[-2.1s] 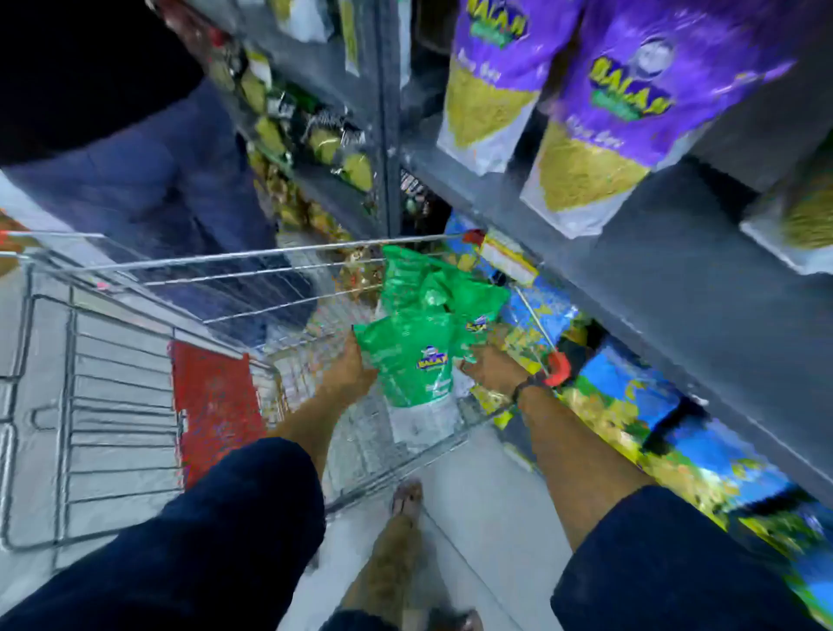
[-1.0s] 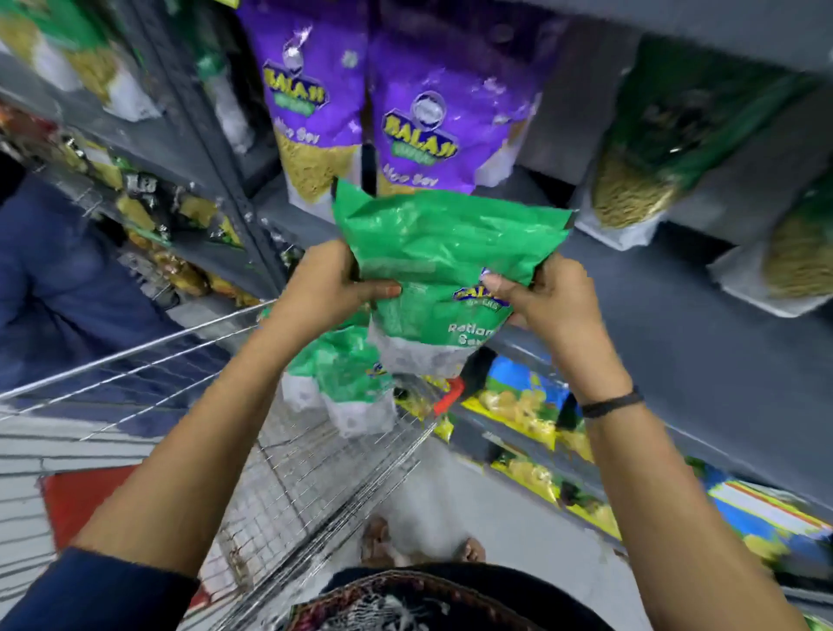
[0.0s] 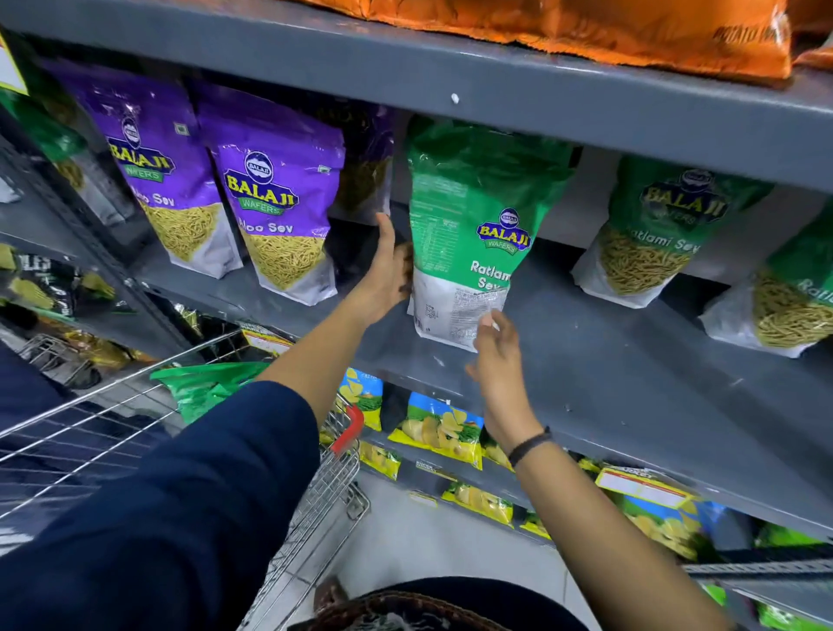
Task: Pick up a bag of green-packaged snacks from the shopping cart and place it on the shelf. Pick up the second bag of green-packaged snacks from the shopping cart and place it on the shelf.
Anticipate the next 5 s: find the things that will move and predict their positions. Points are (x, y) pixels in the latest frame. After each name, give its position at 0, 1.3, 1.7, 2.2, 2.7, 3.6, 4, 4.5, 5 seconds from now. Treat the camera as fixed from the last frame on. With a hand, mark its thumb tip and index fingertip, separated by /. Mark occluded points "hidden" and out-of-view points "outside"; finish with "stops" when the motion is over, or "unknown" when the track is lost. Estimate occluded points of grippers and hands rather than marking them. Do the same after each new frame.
green Balaji snack bag: (474, 237) (462, 251) stops
green Balaji snack bag: (224, 388) (224, 388) (224, 388) (236, 421) (204, 426) (723, 381) (700, 332) (684, 313) (682, 309)
left hand: (380, 217)/(437, 241) (399, 289)/(403, 292) (196, 431)/(208, 433) (235, 426)/(223, 415) (190, 413)/(192, 402) (651, 271)/(646, 260) (647, 247)/(641, 249) (561, 279)/(593, 313) (606, 281)/(634, 296)
right hand: (482, 317)/(485, 308) (509, 322)/(511, 321) (334, 387)/(334, 379) (281, 413)/(307, 389) (281, 408)/(299, 389) (827, 320)/outside (790, 295)/(814, 299) (694, 371)/(694, 363) (694, 380)/(674, 374)

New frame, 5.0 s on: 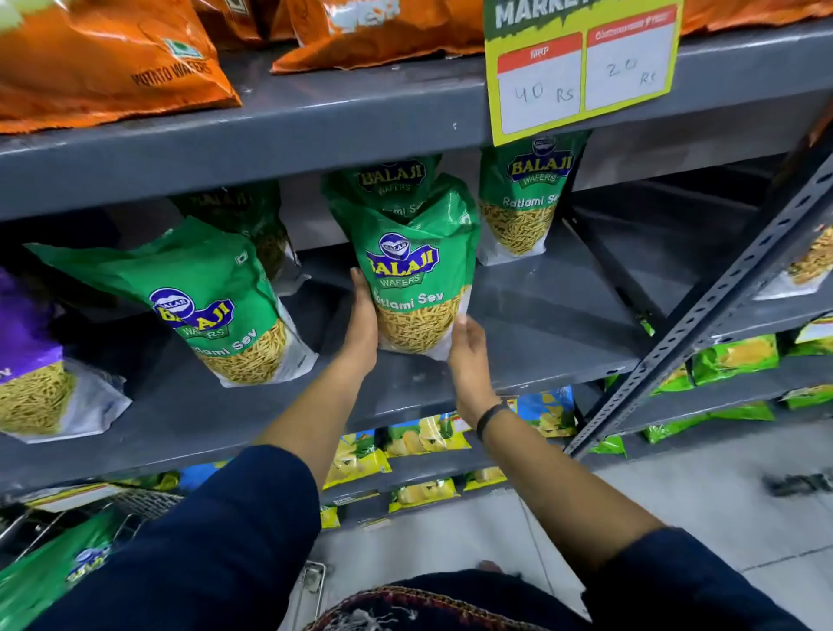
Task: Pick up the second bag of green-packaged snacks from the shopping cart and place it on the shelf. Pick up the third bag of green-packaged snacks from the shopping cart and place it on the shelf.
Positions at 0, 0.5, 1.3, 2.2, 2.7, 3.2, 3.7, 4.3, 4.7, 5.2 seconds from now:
green Balaji snack bag: (59, 572) (59, 572) (59, 572) outside (281, 503) (544, 339) (569, 244) (565, 241) (555, 238) (552, 237)
left hand: (359, 269)/(395, 268) (327, 327)/(350, 325) outside outside outside/(232, 569) (545, 439)/(482, 370) (567, 317)/(511, 269) (495, 252)/(521, 257) (517, 256)/(519, 252) (522, 275)/(508, 274)
right hand: (461, 314)/(455, 314) (451, 328)/(451, 334) (110, 597)/(112, 591) outside/(59, 578) (334, 594)/(342, 482) (579, 421)/(590, 347) (597, 299)/(605, 248) (588, 306)/(590, 294) (611, 313)/(604, 301) (611, 274)/(593, 268)

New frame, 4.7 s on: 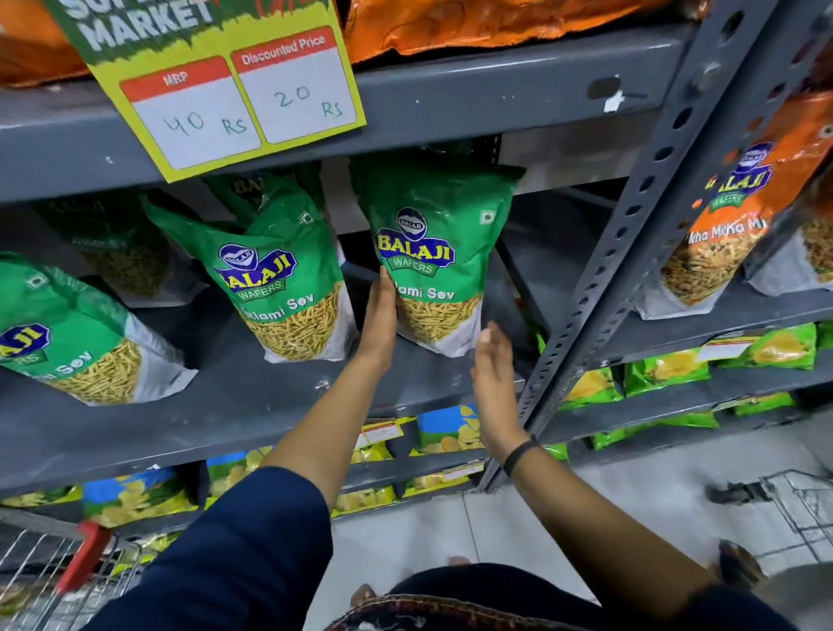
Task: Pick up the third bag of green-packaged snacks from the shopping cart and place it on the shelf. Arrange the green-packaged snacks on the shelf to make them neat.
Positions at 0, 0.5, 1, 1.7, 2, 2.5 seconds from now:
green Balaji snack bag: (269, 277) (269, 277) (269, 277) (271, 282) (256, 299) (275, 297)
left hand: (388, 273)/(400, 267) (395, 293)/(394, 289) (331, 365)/(341, 368) (227, 320)/(259, 303) (208, 353)/(236, 347) (17, 392)/(30, 380)
right hand: (478, 335)/(482, 321) (485, 293)/(479, 284) (472, 345)/(469, 368) (298, 362)/(334, 312) (297, 374)/(347, 328) (116, 419)/(163, 352)

